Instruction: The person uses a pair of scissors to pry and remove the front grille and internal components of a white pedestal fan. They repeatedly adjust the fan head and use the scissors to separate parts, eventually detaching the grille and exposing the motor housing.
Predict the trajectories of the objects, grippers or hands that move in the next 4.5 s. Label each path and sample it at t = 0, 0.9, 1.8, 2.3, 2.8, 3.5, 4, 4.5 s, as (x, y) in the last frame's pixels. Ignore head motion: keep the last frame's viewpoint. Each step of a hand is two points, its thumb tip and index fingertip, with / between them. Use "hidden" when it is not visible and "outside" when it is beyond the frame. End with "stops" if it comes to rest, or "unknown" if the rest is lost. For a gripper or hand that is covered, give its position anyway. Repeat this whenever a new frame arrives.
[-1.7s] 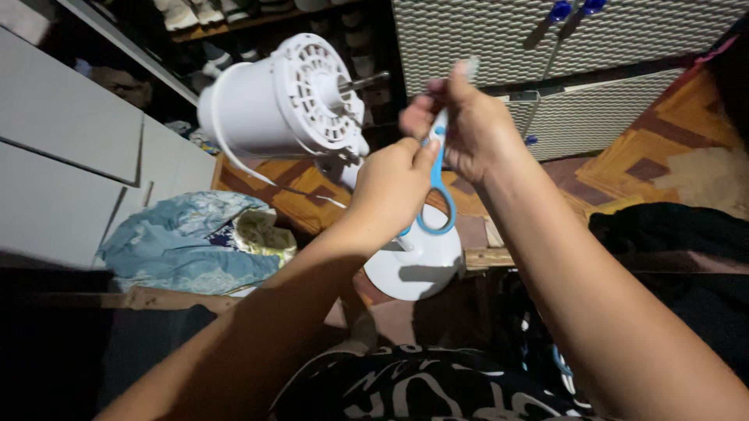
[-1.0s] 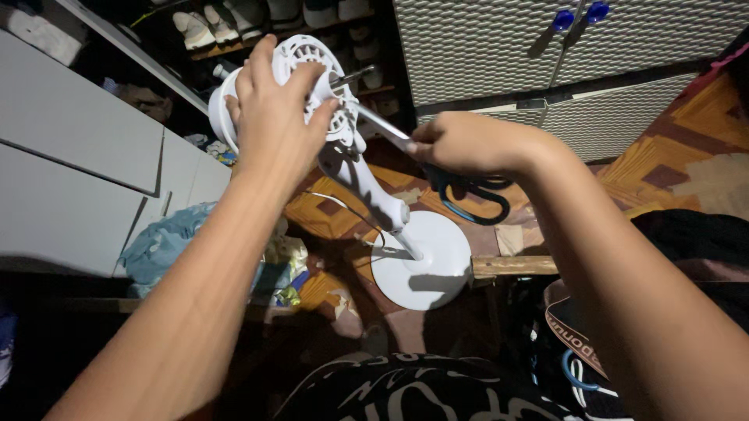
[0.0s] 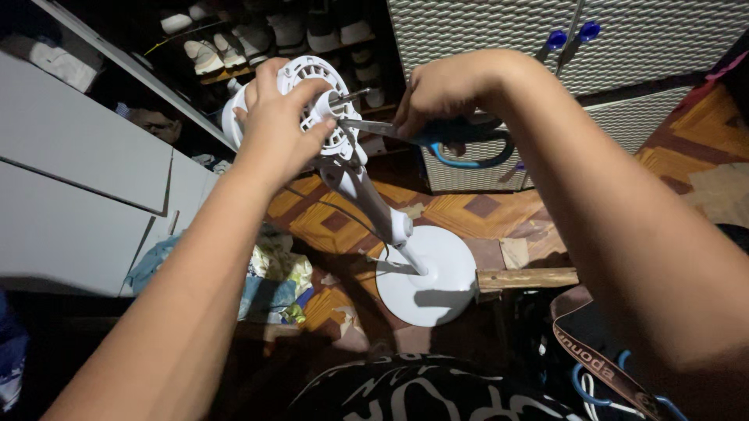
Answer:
blue-handled scissors: (427, 136) (416, 150) (409, 176) (419, 150) (420, 149) (433, 120) (428, 117) (431, 130)
left hand: (333, 128)/(328, 90) (336, 132)/(324, 96) (330, 135)/(323, 103) (334, 134)/(327, 102) (335, 134)/(326, 102) (337, 133)/(328, 100) (334, 130)/(325, 85) (413, 129)/(427, 153)
right hand: (406, 138)/(396, 137) (419, 160)/(393, 143) (430, 189)/(425, 181) (440, 151)/(442, 143) (447, 142)/(448, 149) (452, 119)/(436, 109) (456, 145)/(457, 78) (474, 131)/(476, 131)

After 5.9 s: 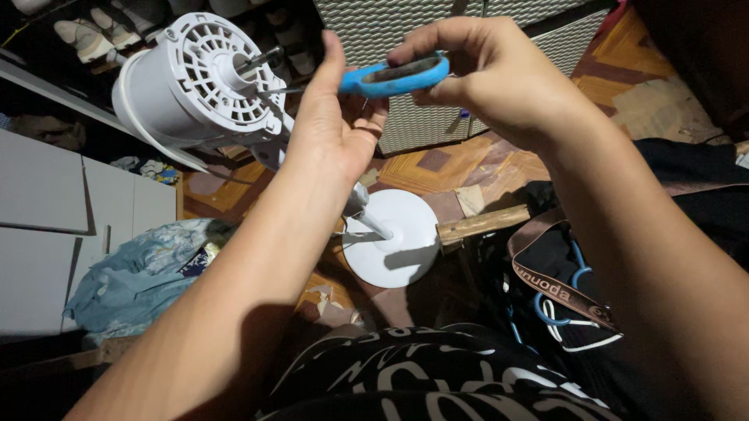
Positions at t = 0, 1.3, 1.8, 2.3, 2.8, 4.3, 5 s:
blue-handled scissors: (360, 81) (350, 96) (351, 78) (369, 55) (311, 86) (305, 88) (299, 87)
white pedestal fan: (274, 152) (274, 152) (274, 152) (274, 152) (277, 171) (269, 169) (232, 179)
round white motor grille cover: (227, 75) (227, 75) (227, 75) (227, 75) (225, 74) (220, 75) (194, 84)
left hand: (326, 42)/(351, 66) (330, 55)/(344, 70) (307, 56)/(328, 72) (309, 87)/(328, 114) (256, 147)/(153, 9) (242, 140)/(156, 40) (203, 113)/(140, 48)
right hand: (422, 94)/(394, 56) (403, 115)/(385, 60) (362, 89)/(350, 46) (362, 40)/(330, 50) (287, 92)/(285, 109) (269, 87)/(257, 107) (269, 87)/(274, 112)

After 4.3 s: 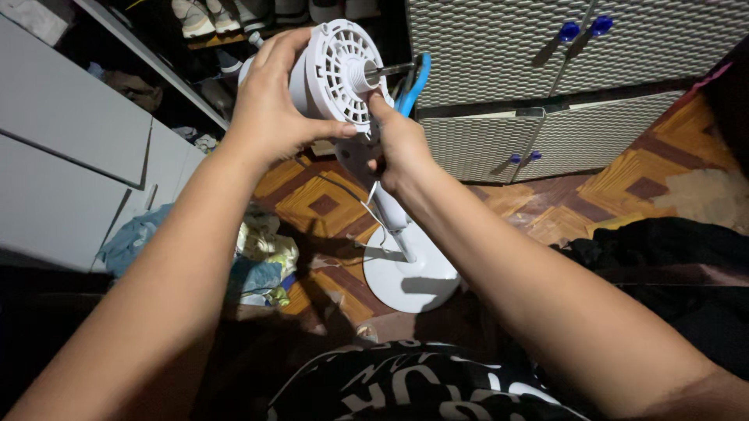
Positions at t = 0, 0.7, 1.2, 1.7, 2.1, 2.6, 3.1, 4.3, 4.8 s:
blue-handled scissors: (406, 103) (402, 101) (396, 92) (392, 82) (440, 60) (443, 52) (428, 68) (456, 54) (424, 52)
white pedestal fan: (363, 167) (331, 168) (308, 164) (305, 160) (341, 152) (328, 150) (320, 153) (322, 154) (306, 153)
round white motor grille cover: (351, 76) (330, 79) (308, 76) (308, 66) (364, 46) (345, 47) (335, 64) (335, 60) (307, 62)
left hand: (348, 135)/(309, 36) (328, 104)/(296, 39) (314, 134)/(301, 13) (327, 124)/(306, 10) (387, 104)/outside (398, 100)/outside (286, 49)/outside (293, 63)/(296, 43) (280, 69)/(282, 41)
right hand: (376, 96)/(358, 110) (375, 95)/(371, 117) (382, 84)/(378, 102) (380, 77)/(376, 105) (420, 80)/(427, 93) (401, 28)/(433, 67) (391, 46)/(396, 67) (425, 70)/(413, 60) (397, 62)/(389, 58)

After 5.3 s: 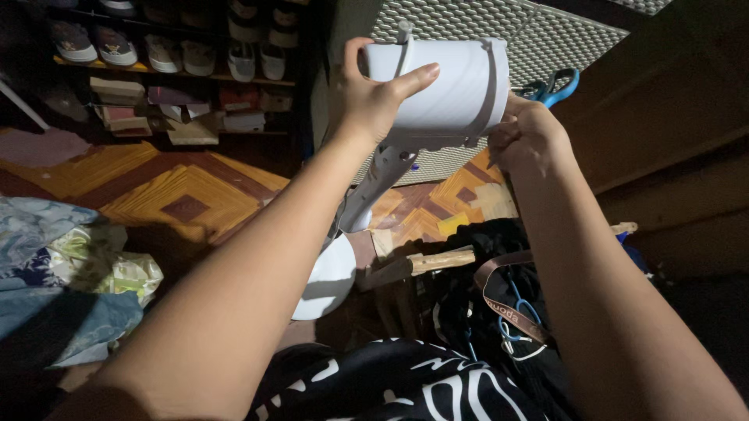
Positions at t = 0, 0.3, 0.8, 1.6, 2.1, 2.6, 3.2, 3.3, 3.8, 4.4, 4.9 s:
blue-handled scissors: (543, 98) (542, 105) (534, 107) (535, 100) (539, 103) (555, 107) (586, 91) (583, 91) (585, 94) (582, 99) (606, 101)
white pedestal fan: (391, 166) (392, 168) (434, 172) (515, 183) (518, 181) (514, 192) (518, 184) (517, 181) (512, 180) (532, 181) (639, 181)
round white motor grille cover: (499, 87) (495, 90) (478, 86) (499, 105) (501, 106) (494, 119) (500, 112) (500, 111) (496, 108) (513, 110) (534, 96)
left hand: (432, 75)/(377, 42) (418, 80)/(380, 38) (484, 123)/(480, 20) (483, 160)/(488, 53) (472, 159)/(481, 56) (486, 149)/(484, 61) (494, 150)/(489, 54) (495, 148)/(487, 54) (491, 145)/(482, 52) (520, 107)/(496, 32) (652, 125)/(653, 69)
right hand: (508, 110)/(486, 89) (500, 96)/(493, 89) (490, 92)/(500, 108) (512, 104)/(500, 94) (521, 106)/(506, 93) (588, 94)/(531, 99) (588, 79)/(565, 73) (583, 79)/(561, 74) (587, 84)/(562, 79) (568, 100)/(564, 88) (562, 92)/(548, 75)

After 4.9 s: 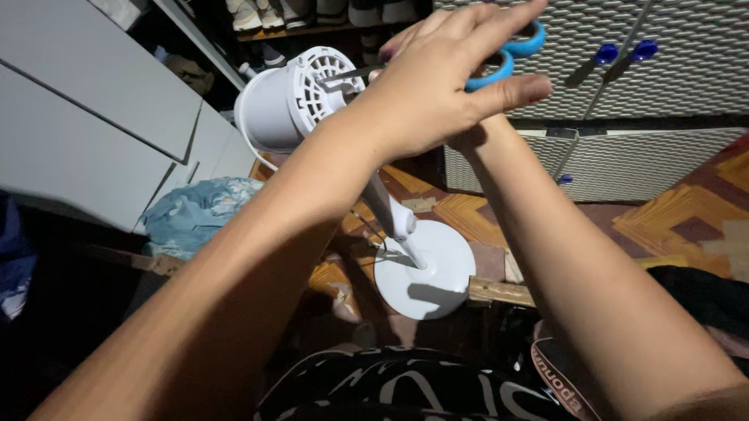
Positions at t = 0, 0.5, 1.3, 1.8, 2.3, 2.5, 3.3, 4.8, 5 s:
blue-handled scissors: (480, 68) (483, 59) (461, 46) (460, 43) (452, 56) (452, 72) (445, 81) (443, 44) (462, 45)
left hand: (538, 96)/outside (527, 113)/outside (515, 99)/outside (485, 102)/outside (487, 67)/outside (470, 89)/(459, 19) (427, 91)/(445, 65) (416, 78)/(432, 40) (414, 84)/(426, 33)
right hand: (415, 69)/(403, 51) (552, 25)/(493, 22) (499, 45)/outside (496, 49)/outside (543, 53)/outside (487, 44)/(476, 14) (498, 98)/outside (429, 75)/(493, 14) (436, 23)/(456, 13)

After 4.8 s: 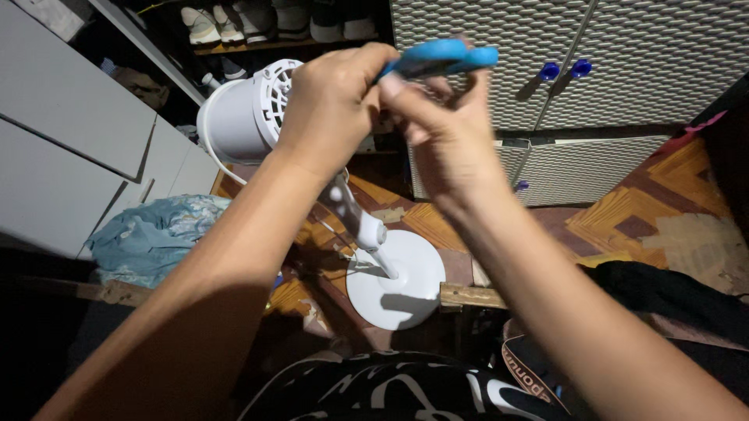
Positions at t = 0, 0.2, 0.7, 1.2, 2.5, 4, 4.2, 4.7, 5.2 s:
blue-handled scissors: (407, 64) (425, 66) (374, 115) (371, 114) (412, 134) (545, 184) (547, 194) (501, 268) outside
white pedestal fan: (339, 199) (339, 199) (331, 189) (327, 189) (316, 189) (321, 185) stops
round white motor grille cover: (276, 98) (276, 98) (301, 110) (307, 107) (378, 107) (461, 157) (463, 164) (444, 200) (478, 370)
left hand: (383, 96)/(397, 60) (381, 101)/(391, 54) (302, 177)/(269, 49) (311, 164)/(276, 50) (270, 131)/(212, 74) (422, 137)/(428, 150) (426, 149)/(413, 153) (439, 196)/(425, 190) (456, 394)/(502, 320)
right hand: (396, 93)/(452, 38) (401, 45)/(418, 36) (353, 111)/(348, 127) (342, 113)/(345, 132) (392, 127)/(385, 133) (501, 179)/(514, 190) (500, 190)/(516, 202) (465, 245)/(471, 263) outside

